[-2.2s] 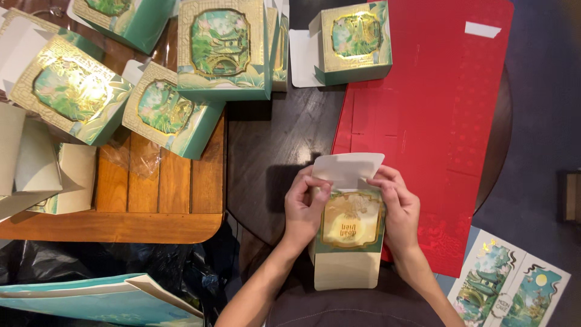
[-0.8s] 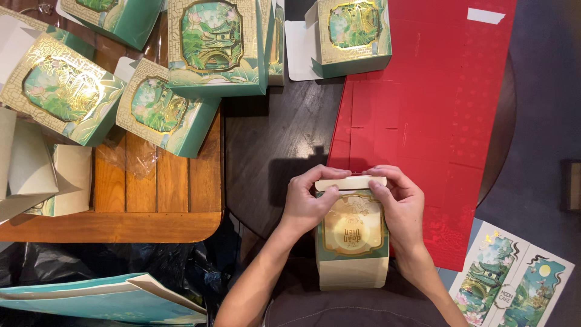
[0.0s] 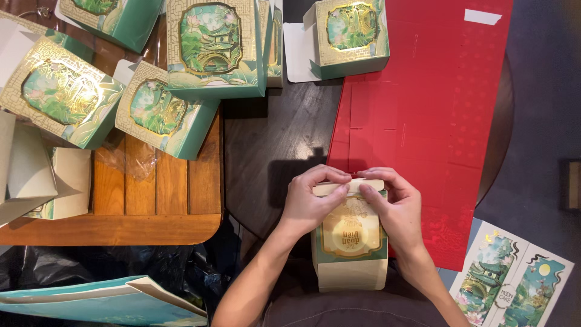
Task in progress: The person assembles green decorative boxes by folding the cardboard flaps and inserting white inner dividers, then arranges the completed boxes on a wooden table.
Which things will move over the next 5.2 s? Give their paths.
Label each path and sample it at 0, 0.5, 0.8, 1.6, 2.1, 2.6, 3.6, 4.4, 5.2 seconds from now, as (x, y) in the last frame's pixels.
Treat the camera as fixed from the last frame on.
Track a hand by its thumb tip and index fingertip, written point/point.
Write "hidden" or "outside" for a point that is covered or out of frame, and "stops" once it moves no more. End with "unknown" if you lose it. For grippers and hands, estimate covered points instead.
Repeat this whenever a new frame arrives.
green box with cream moon label: (350, 229) (349, 229) (348, 228) (351, 228) (349, 226) (335, 232) (179, 209) (141, 269) outside
green box with cream moon label: (5, 153) (5, 153) (5, 153) (5, 153) (5, 153) (5, 153) (5, 153) (5, 153) outside
left hand: (346, 187)/(345, 181) (338, 185)/(340, 179) (344, 183)/(341, 180) (340, 198)/(342, 188) (332, 202)/(331, 191) (322, 223)/(308, 207) (205, 238)/(194, 215) (111, 310)/(95, 263) outside
right hand: (363, 188)/(364, 176) (365, 184)/(360, 169) (365, 183)/(364, 159) (378, 193)/(371, 170) (380, 192)/(374, 184) (355, 210)/(363, 159) (234, 222)/(220, 165) (217, 265)/(198, 275) outside

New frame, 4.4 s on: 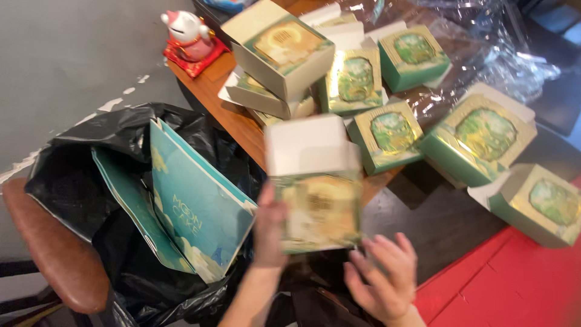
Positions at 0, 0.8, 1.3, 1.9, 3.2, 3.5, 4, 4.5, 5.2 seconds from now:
green box with cream moon label: (316, 204) (192, 93) (249, 103) (232, 59) (189, 85) (189, 85) (195, 107) (206, 109) (224, 50)
green box with cream moon label: (283, 50) (353, 20) (382, 66) (314, 23) (265, 254) (262, 257) (313, 231) (358, 211) (359, 183)
left hand: (284, 204)/(288, 171) (181, 121)/(143, 95) (230, 124)/(207, 102) (222, 82)/(161, 31) (182, 135)/(172, 121) (189, 141)/(177, 131) (185, 117)/(157, 114) (198, 114)/(164, 106) (232, 84)/(195, 59)
right hand: (349, 257)/(356, 249) (348, 73)/(413, 16) (342, 127)/(440, 87) (297, 109)/(361, 44) (259, 213)/(246, 216) (265, 254)/(255, 212) (347, 189)/(341, 179) (415, 167)/(414, 153) (422, 134)/(422, 119)

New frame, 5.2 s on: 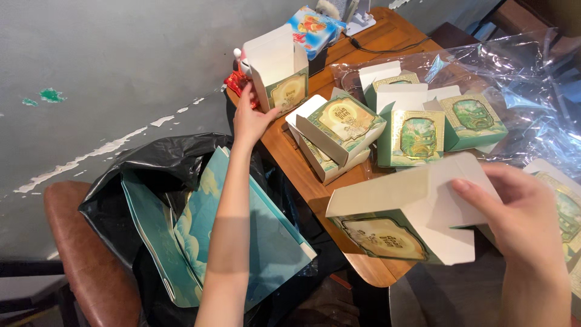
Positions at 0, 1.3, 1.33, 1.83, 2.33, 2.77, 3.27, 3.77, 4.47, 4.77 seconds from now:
green box with cream moon label: (281, 82) (300, 65) (300, 65) (300, 65) (300, 65) (300, 65) (300, 65) (300, 65) (292, 69) (306, 108)
green box with cream moon label: (390, 223) (346, 58) (346, 56) (355, 42) stops
green box with cream moon label: (343, 123) (339, 122) (341, 120) (386, 110) (290, 14) (283, 4) (275, 10) (300, 12) (294, 14) (292, 16)
green box with cream moon label: (325, 157) (325, 157) (325, 157) (325, 157) (325, 157) (325, 157) (325, 157) (325, 157) (325, 157) (334, 133)
left hand: (278, 111)/(250, 83) (329, 48)/(351, 16) (327, 51)/(343, 28) (330, 88)/(322, 74) outside outside outside outside outside outside
right hand: (459, 186)/(460, 172) (334, 149)/(362, 97) (336, 148)/(367, 96) (350, 150)/(432, 120) (321, 171)/(368, 120) (311, 174)/(350, 124) (312, 174)/(349, 126) (307, 164)/(337, 120) (287, 117)/(282, 79) (305, 134)/(320, 98)

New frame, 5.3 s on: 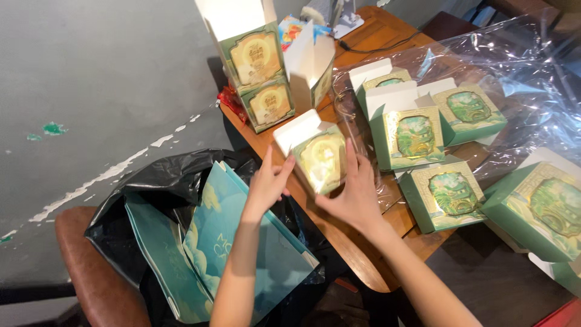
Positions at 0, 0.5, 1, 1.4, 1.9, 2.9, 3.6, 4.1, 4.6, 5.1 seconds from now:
green box with cream moon label: (322, 159) (312, 34) (309, 38) (309, 41) (303, 54) stops
green and gold pagoda box: (411, 136) (411, 136) (411, 136) (411, 136) (425, 145) (391, 159) (390, 195) (380, 216) (490, 286) (524, 295)
green and gold pagoda box: (447, 194) (447, 194) (447, 194) (447, 194) (447, 194) (447, 194) (446, 263) (458, 286) outside outside
left hand: (292, 159)/(268, 148) (304, 53)/(276, 41) (312, 37)/(278, 24) (312, 52)/(275, 33) (379, 142)/(358, 108) (355, 158)/(310, 122) (358, 185)/(351, 162) (333, 210)/(344, 199) (447, 290)/(420, 240) (473, 313)/(445, 257)
right hand: (316, 197)/(350, 139) (336, 209)/(386, 169) (345, 237)/(381, 197) (343, 245)/(373, 207) (412, 283)/(442, 249) (429, 263)/(477, 255) (381, 300)/(441, 263) (392, 290)/(395, 271) (424, 320)/(431, 317) (421, 326)/outside

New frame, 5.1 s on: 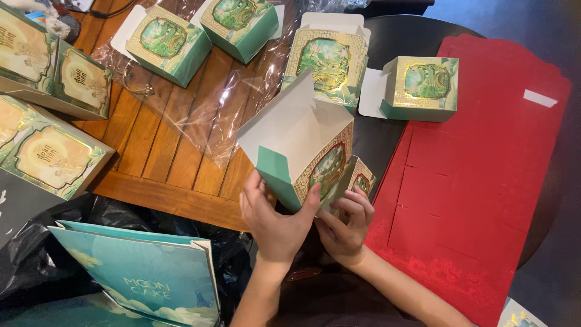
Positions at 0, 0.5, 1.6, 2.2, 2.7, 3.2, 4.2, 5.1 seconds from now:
green and gold pagoda box: (309, 159) (331, 148) outside outside outside stops
green and gold pagoda box: (357, 183) (359, 183) (91, 7) (110, 22) (88, 16) stops
green and gold pagoda box: (168, 44) (168, 44) (168, 44) (168, 44) (168, 44) (171, 69) (319, 195) (341, 186)
green and gold pagoda box: (240, 21) (240, 21) (240, 21) (240, 21) (240, 21) (240, 21) (246, 29) (268, 77)
left hand: (318, 186)/(268, 163) (341, 179)/(293, 165) outside outside outside (167, 56)/(165, 62) (220, 17)/(204, 22) (223, 96)/(220, 102)
right hand: (316, 212)/(317, 211) (319, 216)/(326, 217) (318, 219)/(360, 169) (325, 209)/(355, 174) (324, 207)/(354, 173) (310, 208)/(318, 174) (336, 215)/(355, 194) (360, 195)/(377, 164)

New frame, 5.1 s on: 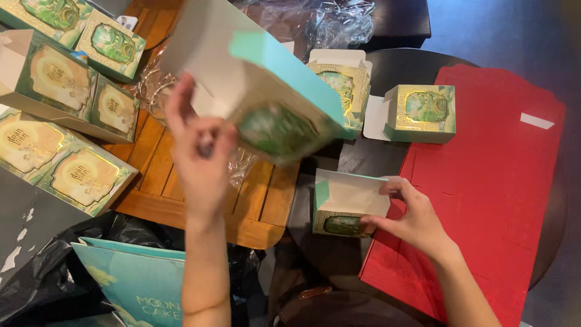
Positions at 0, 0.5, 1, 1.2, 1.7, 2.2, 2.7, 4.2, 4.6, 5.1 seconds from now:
green and gold pagoda box: (347, 211) (345, 219) (347, 219) (349, 222) (342, 236) (335, 250) (328, 265) (134, 62) stops
green and gold pagoda box: (277, 114) (348, 169) (349, 189) (348, 195) (339, 203) (352, 204) (337, 222) (62, 29) (76, 35) (76, 35)
green and gold pagoda box: (340, 93) (340, 93) (340, 93) (340, 93) (340, 93) (340, 93) (340, 93) (340, 93) (312, 115) (199, 153)
green and gold pagoda box: (420, 112) (420, 112) (420, 112) (420, 112) (420, 112) (420, 112) (420, 112) (420, 112) (400, 122) (442, 148)
left hand: (235, 131)/(231, 135) (321, 188)/(315, 181) (326, 205)/(327, 193) (315, 214)/(324, 201) (297, 225)/(312, 210) (320, 226)/(327, 211) (289, 269)/(271, 185) (155, 56)/(124, 48) (285, 123)/(283, 113) (194, 189)/(207, 168)
right hand: (365, 219)/(381, 189) (364, 218)/(379, 179) (370, 217)/(401, 187) (368, 217)/(404, 186) (368, 227)/(382, 203) (355, 236)/(388, 211) (344, 261)/(366, 211) (375, 221)/(378, 196) (405, 166)/(401, 93) (430, 186)/(471, 124)

